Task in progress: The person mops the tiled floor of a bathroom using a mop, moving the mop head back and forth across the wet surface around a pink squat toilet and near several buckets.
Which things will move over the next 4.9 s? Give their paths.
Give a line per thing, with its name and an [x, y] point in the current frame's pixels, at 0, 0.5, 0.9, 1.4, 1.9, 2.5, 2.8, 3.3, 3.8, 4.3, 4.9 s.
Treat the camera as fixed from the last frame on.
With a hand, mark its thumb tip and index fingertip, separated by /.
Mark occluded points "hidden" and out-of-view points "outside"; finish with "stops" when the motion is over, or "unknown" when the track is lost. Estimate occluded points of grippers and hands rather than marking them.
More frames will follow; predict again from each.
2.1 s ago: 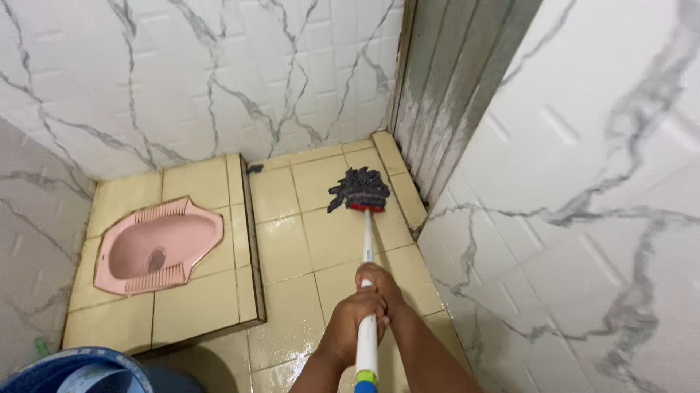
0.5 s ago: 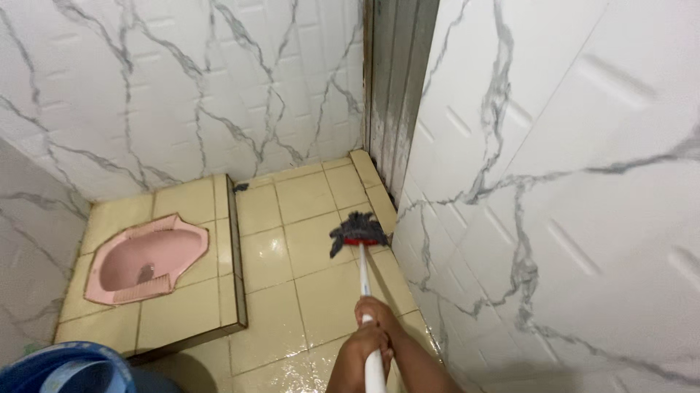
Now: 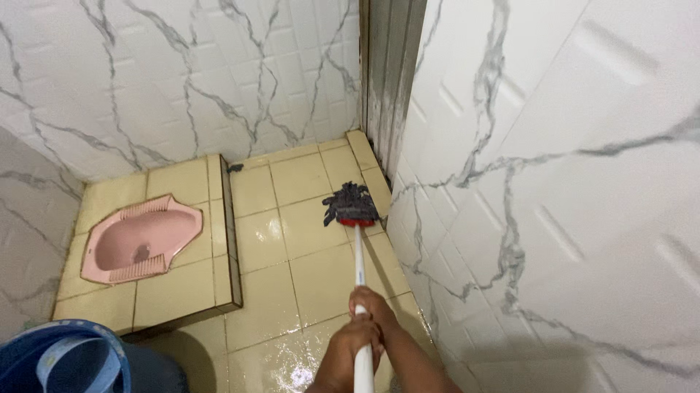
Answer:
string mop with white handle and gray head: [359, 249] [339, 381] outside [329, 295] [326, 244] [328, 174] [331, 149] [303, 102] [238, 111] [223, 141] [208, 129]
left hand: [383, 344]/[375, 353] outside outside outside [343, 325]/[336, 329] [348, 227]/[343, 228] [348, 187]/[343, 189] [309, 127]/[299, 130] [264, 135]/[251, 142] [259, 145]/[250, 153] [207, 92]/[206, 100]
right hand: [350, 304]/[354, 311] outside outside [320, 343]/[323, 348] [317, 289]/[321, 288] [331, 224]/[331, 222] [332, 200]/[335, 200] [294, 146]/[297, 149] [244, 162]/[252, 164] [237, 180]/[243, 182] [209, 163]/[206, 164]

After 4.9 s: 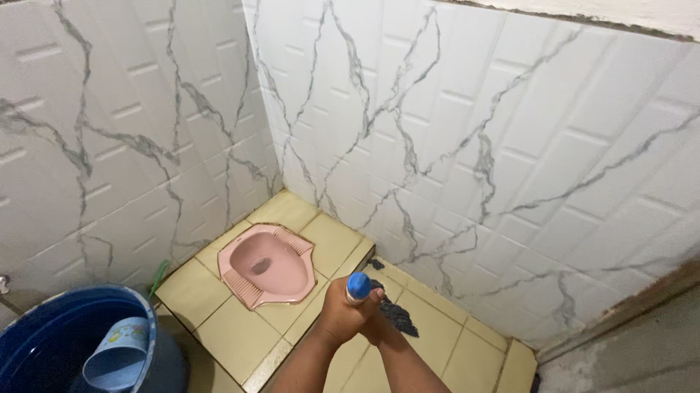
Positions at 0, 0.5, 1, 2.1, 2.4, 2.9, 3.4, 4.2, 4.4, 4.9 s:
string mop with white handle and gray head: [361, 300] [359, 262] [349, 246] [376, 359] outside outside outside outside outside outside
left hand: [381, 294]/[374, 299] [384, 225]/[373, 234] [371, 202]/[363, 209] [377, 321]/[379, 336] [388, 392]/outside outside [393, 365]/[402, 378] [394, 383]/outside [361, 386]/outside [270, 362]/[277, 376]
right hand: [341, 312]/[339, 308] [338, 258]/[339, 248] [329, 249]/[330, 238] [356, 391]/[331, 376] outside outside outside outside outside outside

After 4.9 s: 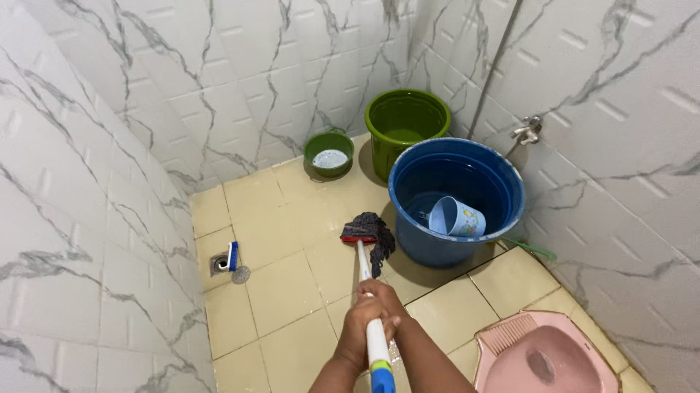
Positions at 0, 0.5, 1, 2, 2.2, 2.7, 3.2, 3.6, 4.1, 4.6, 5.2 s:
string mop with white handle and gray head: [364, 265] [367, 344] [376, 365] [310, 376] outside [290, 356] [304, 256] [303, 185] [306, 160] [328, 209] [346, 243]
left hand: [397, 321]/[383, 324] outside outside outside outside outside [315, 323]/[301, 330] [307, 235]/[295, 239] [308, 188]/[299, 190] [334, 269]/[321, 272] [348, 315]/[331, 319]
right hand: [363, 300]/[360, 299] [360, 390]/[360, 388] outside outside outside outside [298, 303]/[299, 304] [298, 230]/[299, 231] [304, 193]/[304, 193] [321, 258]/[322, 257] [324, 293]/[325, 293]

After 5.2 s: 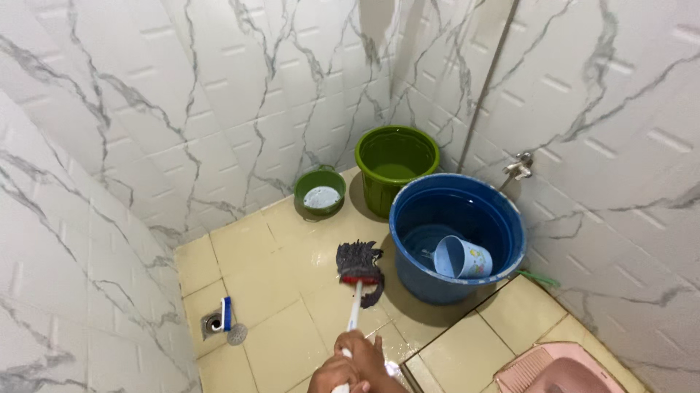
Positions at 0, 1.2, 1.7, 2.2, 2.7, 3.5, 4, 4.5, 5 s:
string mop with white handle and gray head: [357, 299] [351, 255] [369, 285] [360, 241] [366, 203] [334, 246] [301, 306] [285, 236] [280, 191]
left hand: [368, 381]/[350, 387] [353, 323]/[340, 330] [383, 359]/[370, 365] [376, 294]/[364, 297] [386, 252]/[375, 258] [365, 300]/[345, 309] [346, 369]/[327, 383] [329, 287]/[316, 296] [321, 208]/[313, 213]
right hand: [338, 355]/[339, 355] [338, 307]/[336, 307] [358, 330]/[356, 327] [358, 283]/[357, 282] [362, 252]/[363, 250] [327, 301]/[329, 300] [306, 358]/[308, 356] [296, 278]/[296, 285] [295, 219]/[289, 219]

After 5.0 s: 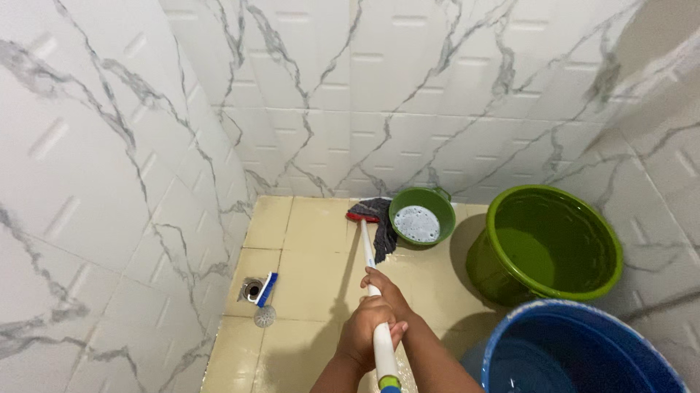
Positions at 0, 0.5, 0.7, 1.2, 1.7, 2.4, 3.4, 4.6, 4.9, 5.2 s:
string mop with white handle and gray head: [369, 250] [328, 352] outside [301, 389] [303, 276] [290, 208] [301, 346] [276, 285] [289, 242] [294, 236]
left hand: [404, 329]/[389, 330] outside outside outside [322, 376]/[302, 384] [297, 260]/[280, 264] outside [289, 357]/[269, 365] [301, 290]/[284, 295] [298, 281]/[294, 290]
right hand: [370, 282]/[364, 273] outside outside outside [294, 334]/[298, 334] [286, 238]/[287, 244] outside [270, 330]/[274, 331] [284, 282]/[285, 278] [288, 274]/[290, 275]

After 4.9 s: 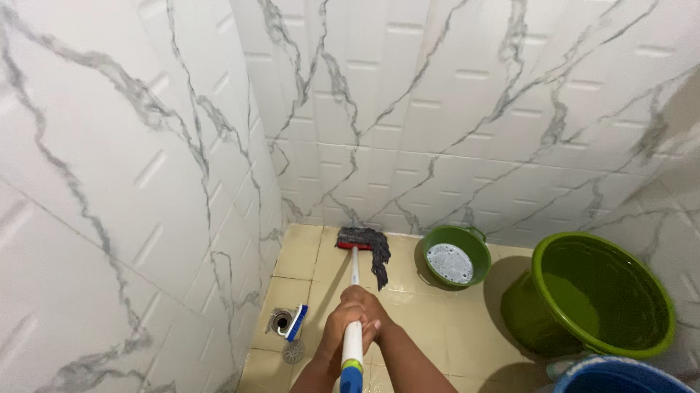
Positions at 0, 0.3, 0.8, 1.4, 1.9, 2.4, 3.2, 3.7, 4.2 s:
string mop with white handle and gray head: [355, 273] [356, 266] [331, 333] outside outside outside outside outside [322, 321]
left hand: [377, 325]/[361, 329] [367, 314]/[363, 323] outside outside outside outside outside outside outside
right hand: [343, 312]/[344, 308] [346, 304]/[346, 305] outside outside outside outside outside outside [327, 378]/[323, 375]

